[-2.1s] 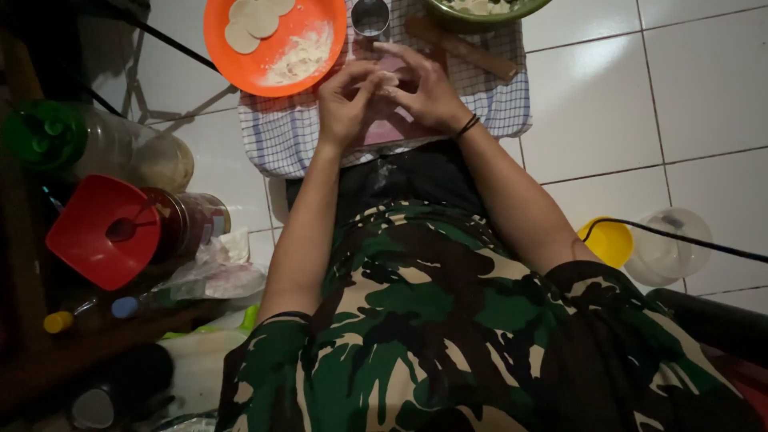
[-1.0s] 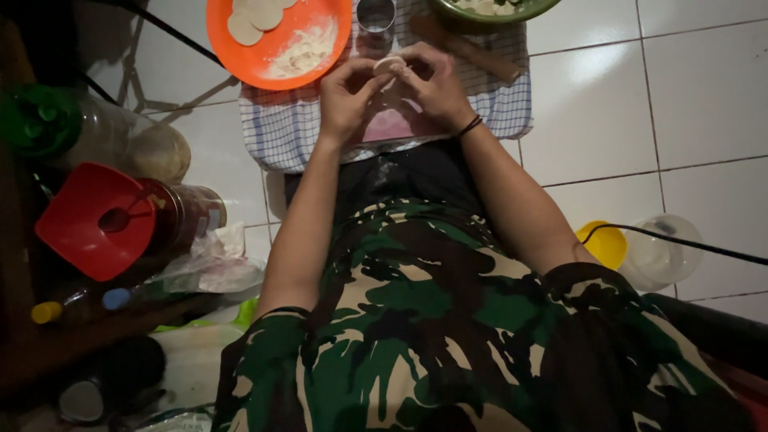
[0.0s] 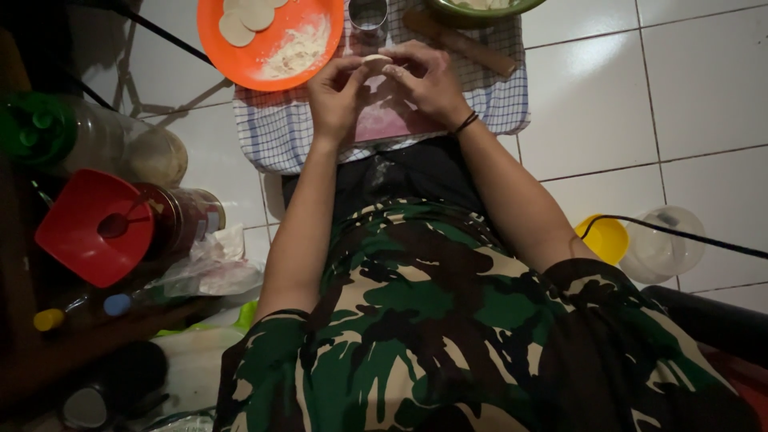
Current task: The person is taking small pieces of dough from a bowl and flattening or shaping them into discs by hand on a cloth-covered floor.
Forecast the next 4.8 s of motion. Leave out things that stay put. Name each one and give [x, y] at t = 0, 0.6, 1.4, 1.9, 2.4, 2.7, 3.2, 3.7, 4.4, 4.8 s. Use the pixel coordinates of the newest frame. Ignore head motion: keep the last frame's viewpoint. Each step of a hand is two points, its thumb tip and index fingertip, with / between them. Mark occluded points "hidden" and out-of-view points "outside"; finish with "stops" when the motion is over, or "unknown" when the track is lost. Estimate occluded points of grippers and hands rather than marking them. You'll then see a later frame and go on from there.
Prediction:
left hand: [367, 69]/[365, 64] [369, 70]/[370, 58] [379, 76]/[370, 59] [374, 78]/[373, 73] [375, 69]/[377, 70] [371, 70]/[366, 60] [375, 72]/[377, 59] [379, 75]/[372, 45] [379, 82]/[377, 76] [371, 71]/[369, 62]
right hand: [385, 71]/[378, 52] [386, 74]/[385, 71] [384, 77]/[380, 65] [384, 80]/[383, 73] [380, 78]/[379, 67] [376, 88]/[368, 67] [384, 76]/[379, 64] [385, 72]/[382, 61] [385, 75]/[384, 69] [387, 73]/[382, 54]

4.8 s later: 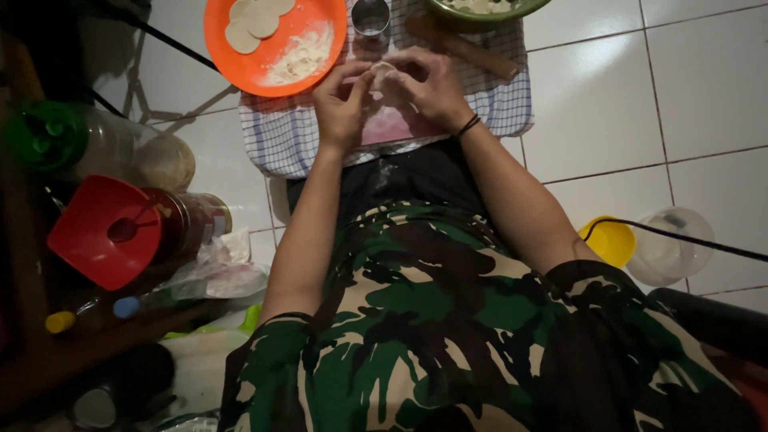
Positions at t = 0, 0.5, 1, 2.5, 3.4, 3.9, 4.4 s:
small white dough disc: [382, 74] [380, 77] [382, 76] [390, 91] [393, 87] [393, 93] [387, 86]
left hand: [372, 77]/[370, 67] [387, 84]/[384, 74] [381, 82]/[382, 77] [386, 94]/[383, 82] [386, 86]/[389, 77] [388, 98]/[394, 82] [378, 87]/[378, 73]
right hand: [388, 78]/[383, 60] [389, 82]/[383, 69] [385, 89]/[378, 72] [391, 103]/[376, 55] [379, 111]/[368, 55] [394, 109]/[372, 55] [384, 109]/[375, 49]

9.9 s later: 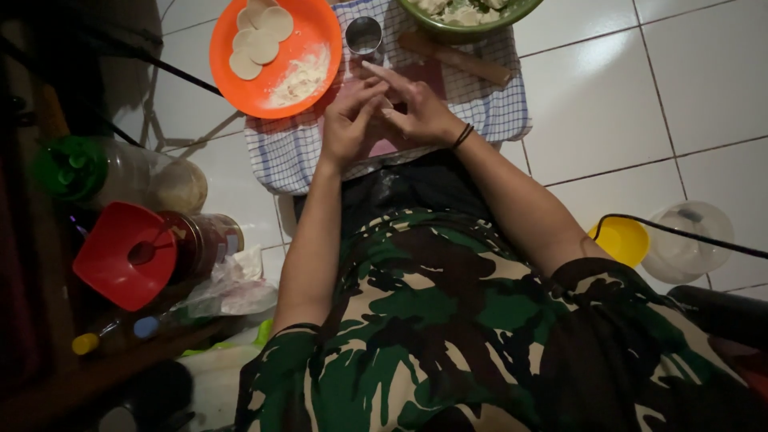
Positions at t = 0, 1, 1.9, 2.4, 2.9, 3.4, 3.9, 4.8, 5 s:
left hand: [379, 104]/[385, 93] [369, 98]/[373, 79] [360, 91]/[369, 75] [372, 99]/[372, 77] [370, 97]/[373, 79] [368, 96]/[366, 79] [367, 95]/[371, 83] [370, 96]/[370, 72] [371, 97]/[379, 83]
right hand: [378, 111]/[364, 62] [381, 110]/[371, 56] [384, 107]/[378, 45] [383, 108]/[374, 50] [379, 115]/[369, 51] [380, 103]/[376, 46] [374, 109]/[369, 51] stops

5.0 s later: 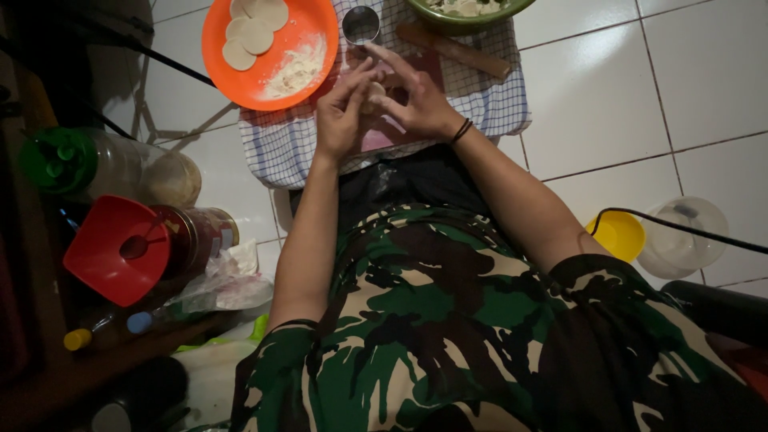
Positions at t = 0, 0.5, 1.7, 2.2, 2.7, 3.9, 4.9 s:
left hand: [369, 88]/[378, 74] [375, 92]/[368, 60] [364, 84]/[365, 64] [369, 85]/[374, 70] [369, 87]/[374, 66] [378, 92]/[377, 70] [370, 88]/[372, 77]
right hand: [373, 101]/[369, 41] [383, 93]/[375, 36] [381, 91]/[381, 29] [376, 111]/[369, 43] stops

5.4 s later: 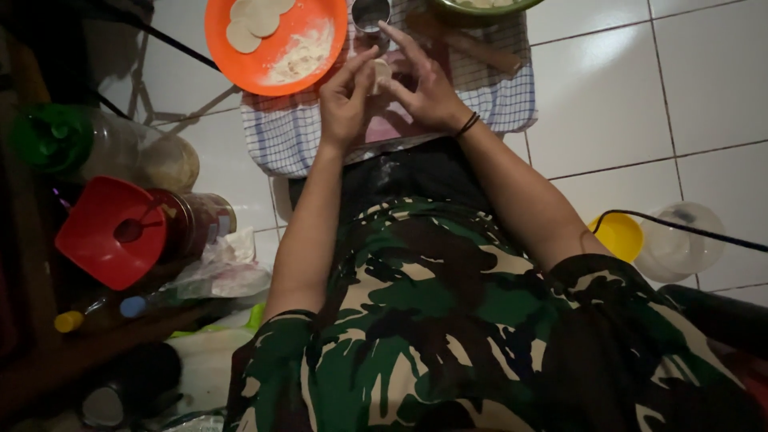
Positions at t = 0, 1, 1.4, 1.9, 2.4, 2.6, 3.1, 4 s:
left hand: [372, 73]/[375, 52] [378, 80]/[386, 62] [379, 77]/[387, 61] [361, 70]/[377, 46] [356, 65]/[374, 45] [364, 71]/[371, 49] [373, 76]/[374, 51] [378, 81]/[379, 73]
right hand: [384, 88]/[382, 23] [380, 100]/[372, 35] [378, 102]/[372, 36] [384, 95]/[381, 27] [390, 78]/[396, 14] [389, 81]/[390, 22] [385, 89]/[385, 23] [388, 92]/[384, 31]

